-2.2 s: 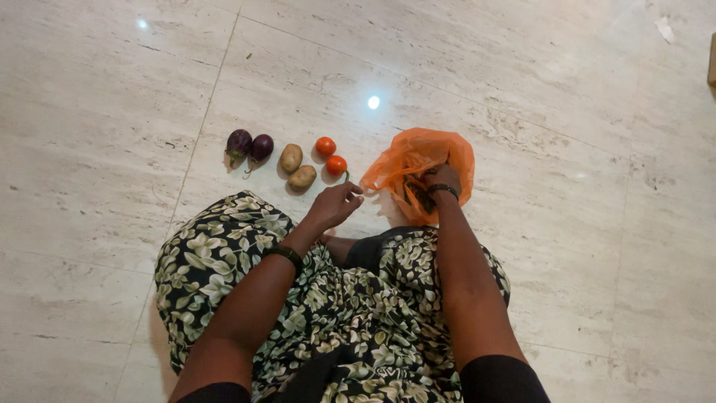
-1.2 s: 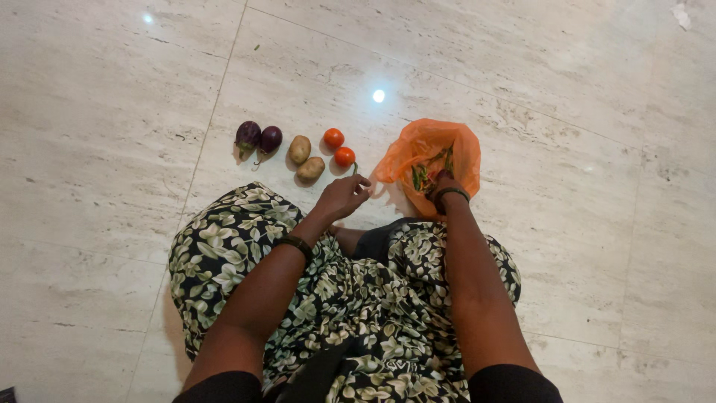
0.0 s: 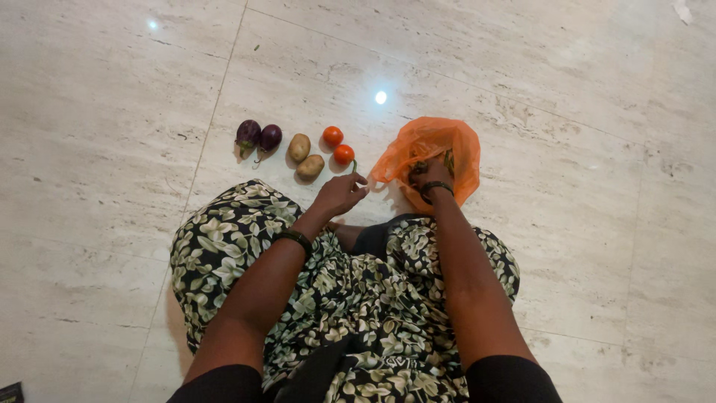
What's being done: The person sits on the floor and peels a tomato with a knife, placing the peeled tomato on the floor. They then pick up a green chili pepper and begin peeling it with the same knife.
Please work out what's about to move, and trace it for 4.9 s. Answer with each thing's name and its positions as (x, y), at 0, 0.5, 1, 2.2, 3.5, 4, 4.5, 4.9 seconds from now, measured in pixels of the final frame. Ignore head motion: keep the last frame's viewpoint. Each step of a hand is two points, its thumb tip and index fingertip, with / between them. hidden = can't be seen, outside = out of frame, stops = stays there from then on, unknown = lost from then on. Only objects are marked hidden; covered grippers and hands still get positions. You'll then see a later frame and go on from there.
bunch of green chilies: (421, 169) (430, 173) (420, 170) (391, 192) (364, 204) stops
left hand: (367, 191)/(363, 182) (357, 223)/(343, 229) (379, 225)/(371, 222) (378, 209)/(383, 200) (362, 204)/(369, 199) (360, 199)/(368, 198) (363, 198)/(369, 202) (362, 202)/(371, 193)
right hand: (411, 183)/(420, 172) (426, 178)/(439, 176) (417, 171)/(427, 168) (376, 192)/(377, 195) (366, 209)/(358, 197) stops

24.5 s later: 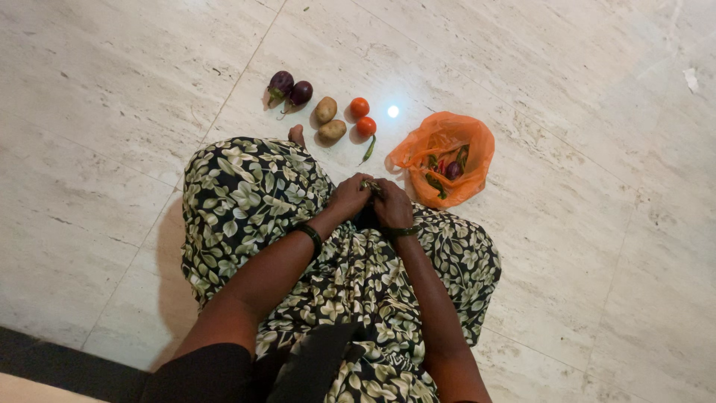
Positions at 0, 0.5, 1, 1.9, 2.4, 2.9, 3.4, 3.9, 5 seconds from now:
bunch of green chilies: (371, 186) (371, 185) (372, 186) (374, 189) (374, 188) (374, 189) (375, 188) (374, 187) (403, 177)
left hand: (369, 188)/(369, 178) (368, 189)/(369, 179) (370, 190)/(368, 178) (370, 193)/(369, 179) (371, 193)/(369, 179) (370, 193)/(369, 179) (372, 193)/(369, 179) (371, 193)/(368, 178) (360, 164)/(363, 162)
right hand: (378, 194)/(375, 182) (378, 194)/(375, 182) (377, 193)/(374, 182) (378, 195)/(375, 183) (378, 195)/(375, 182) (379, 195)/(376, 183) (378, 193)/(376, 183) (378, 193)/(375, 181) (397, 176)/(398, 171)

